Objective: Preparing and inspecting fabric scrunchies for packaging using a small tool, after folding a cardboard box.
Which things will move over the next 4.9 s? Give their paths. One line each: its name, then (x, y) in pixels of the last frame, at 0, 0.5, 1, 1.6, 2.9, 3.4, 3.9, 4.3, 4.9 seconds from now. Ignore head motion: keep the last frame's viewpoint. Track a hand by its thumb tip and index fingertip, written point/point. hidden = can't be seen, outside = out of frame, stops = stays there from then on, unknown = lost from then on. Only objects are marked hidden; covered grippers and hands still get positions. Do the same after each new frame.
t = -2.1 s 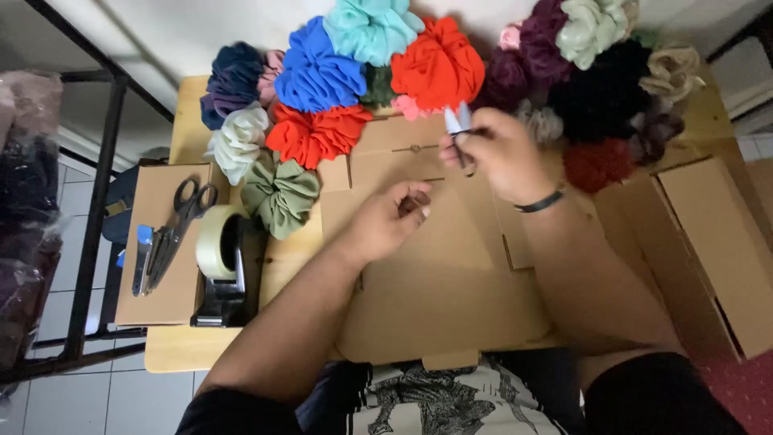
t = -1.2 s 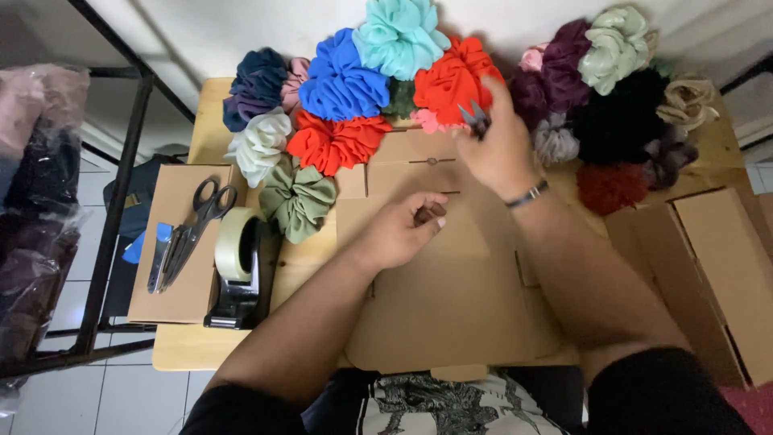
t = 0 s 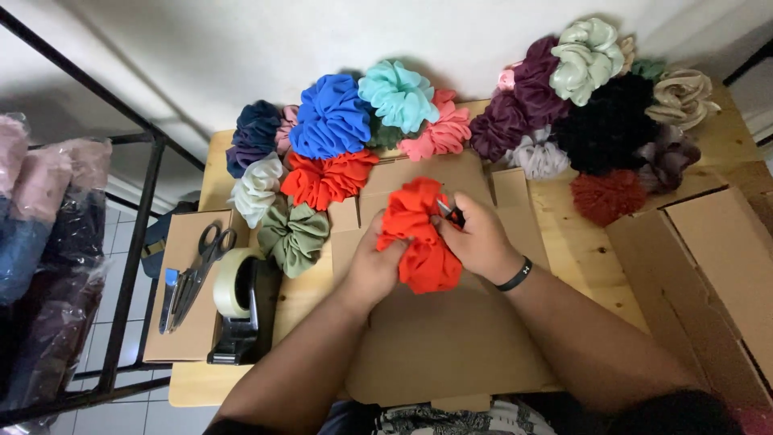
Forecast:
small black thread snips: (451, 213) (474, 194) (445, 216) (450, 227) (446, 246) (434, 240) (442, 231) (461, 221) (442, 232)
bright red-orange scrunchie: (419, 234) (418, 205) (402, 217) (411, 213) (414, 210) (417, 211) (410, 216) (416, 215) (415, 220)
left hand: (405, 237)/(407, 215) (395, 234)/(395, 188) (400, 241)/(391, 206) (401, 228)/(402, 221) (401, 234)/(407, 214) (423, 242)/(413, 213) (420, 239)/(401, 199) (419, 238)/(425, 231) (419, 239)/(407, 202)
right hand: (435, 217)/(443, 217) (465, 197)/(463, 192) (434, 218)/(431, 222) (433, 234)/(434, 223) (432, 241)/(424, 252) (422, 233)/(402, 230) (433, 232)/(420, 217) (447, 218)/(433, 209) (432, 232)/(421, 224)

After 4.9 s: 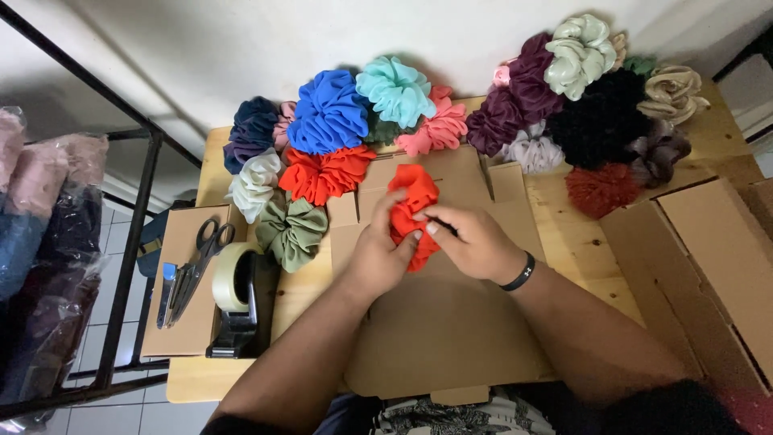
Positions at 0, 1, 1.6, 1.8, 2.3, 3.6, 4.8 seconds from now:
small black thread snips: (441, 225) (459, 199) (460, 224) (458, 206) (453, 221) (461, 210) (454, 213)
left hand: (418, 232)/(406, 195) (426, 236)/(431, 227) (429, 241)/(434, 222) (433, 237)/(442, 235) (433, 245)/(438, 219) (439, 255)/(452, 233) (422, 232)/(401, 185)
right hand: (431, 225)/(420, 217) (454, 194)/(436, 172) (440, 217)/(435, 236) (443, 205)/(436, 177) (438, 216)/(427, 212) (440, 211)/(438, 180) (438, 207)/(427, 190)

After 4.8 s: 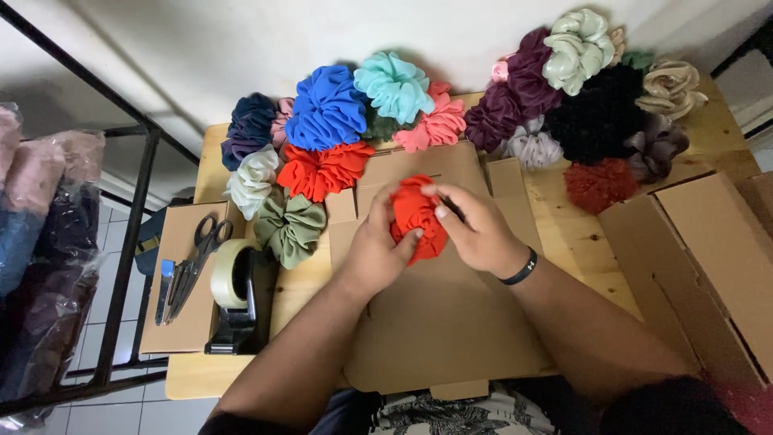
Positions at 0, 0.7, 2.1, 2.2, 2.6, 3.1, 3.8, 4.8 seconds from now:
small black thread snips: (452, 208) (445, 213) (453, 203) (452, 206) (454, 206) (456, 212) (463, 193) (458, 199)
left hand: (420, 227)/(399, 181) (430, 239)/(430, 228) (434, 249)/(430, 231) (434, 249)/(432, 231) (431, 249)/(429, 215) (435, 256)/(423, 196) (432, 253)/(431, 219) (437, 259)/(431, 202)
right hand: (436, 203)/(425, 186) (434, 214)/(427, 207) (436, 210)/(434, 192) (442, 209)/(437, 207) (450, 202)/(432, 204) (444, 208)/(429, 208) (469, 186)/(443, 182) (449, 197)/(437, 211)

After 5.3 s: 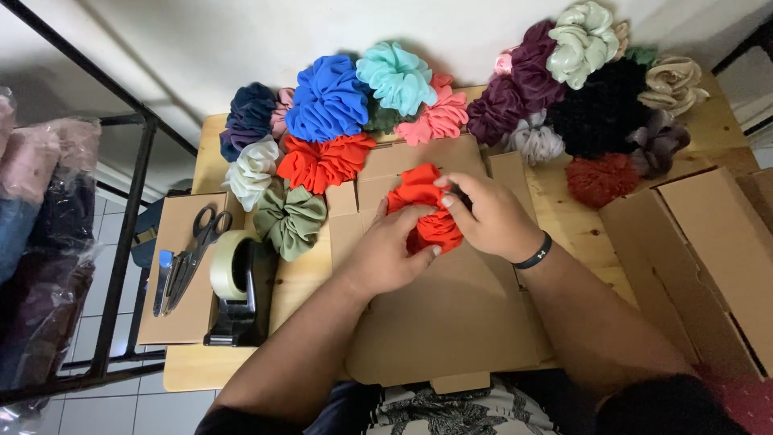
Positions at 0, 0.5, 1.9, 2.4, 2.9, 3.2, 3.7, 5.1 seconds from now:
bright red-orange scrunchie: (426, 209) (427, 210) (433, 216) (428, 209) (425, 223) (425, 229) (442, 238) (396, 199)
left hand: (436, 250)/(435, 208) (438, 252)/(436, 212) (437, 258)/(440, 210) (438, 254)/(434, 200) (426, 229)/(410, 187) (419, 225)/(413, 190) (451, 234)/(456, 238) (376, 218)/(389, 183)
right hand: (443, 195)/(441, 177) (445, 191)/(441, 173) (466, 172)/(450, 182) (469, 187)/(447, 178) (451, 193)/(451, 148) (442, 229)/(437, 204) (472, 205)/(477, 162) (452, 203)/(446, 168)

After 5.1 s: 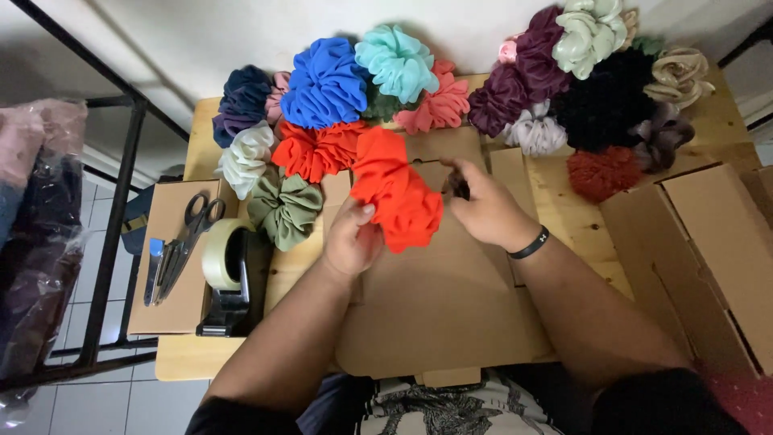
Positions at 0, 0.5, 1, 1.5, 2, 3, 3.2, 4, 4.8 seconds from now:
small black thread snips: (458, 186) (459, 207) (451, 216) (444, 224) (454, 211) (463, 171) (465, 180) (462, 164) (435, 211)
bright red-orange scrunchie: (395, 191) (401, 194) (416, 193) (406, 208) (410, 215) (405, 206) (406, 196) (394, 186) (409, 210)
left hand: (374, 211)/(387, 175) (384, 206)/(404, 173) (410, 224)/(440, 177) (409, 212)/(423, 208) (396, 191)/(395, 206) (412, 213)/(408, 181) (396, 226)/(403, 173) (402, 217)/(397, 165) (415, 210)/(399, 202)
right hand: (451, 196)/(446, 160) (432, 215)/(422, 188) (422, 221)/(445, 180) (422, 243)/(427, 232) (449, 221)/(449, 197) (465, 172)/(461, 169) (455, 180)/(461, 177) (462, 165)/(446, 162) (418, 223)/(420, 204)

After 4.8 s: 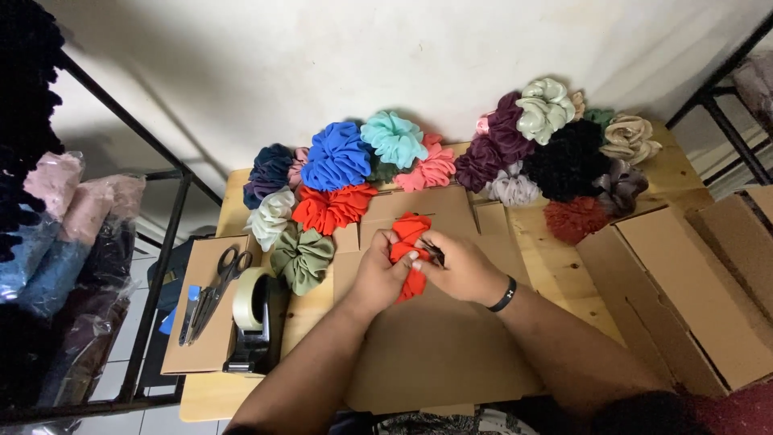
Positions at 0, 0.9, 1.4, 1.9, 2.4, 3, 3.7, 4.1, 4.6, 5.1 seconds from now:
small black thread snips: (431, 253) (441, 246) (444, 241) (438, 248) (431, 257) (436, 253) (448, 237) (442, 250) (433, 269) (443, 243)
left hand: (415, 253)/(401, 246) (412, 268)/(418, 225) (442, 289)/(438, 277) (400, 237)/(443, 238) (401, 247)/(427, 240) (413, 252)/(432, 254) (404, 246)/(422, 254) (404, 244)/(425, 244) (387, 232)/(418, 229) (436, 273)/(439, 257)
right hand: (417, 264)/(418, 248) (434, 243)/(422, 250) (433, 245)/(433, 235) (429, 236)/(423, 258) (418, 256)/(424, 265) (426, 251)/(417, 249) (434, 239)/(438, 239) (416, 252)/(416, 265) (424, 270)/(431, 272) (429, 242)/(424, 240)

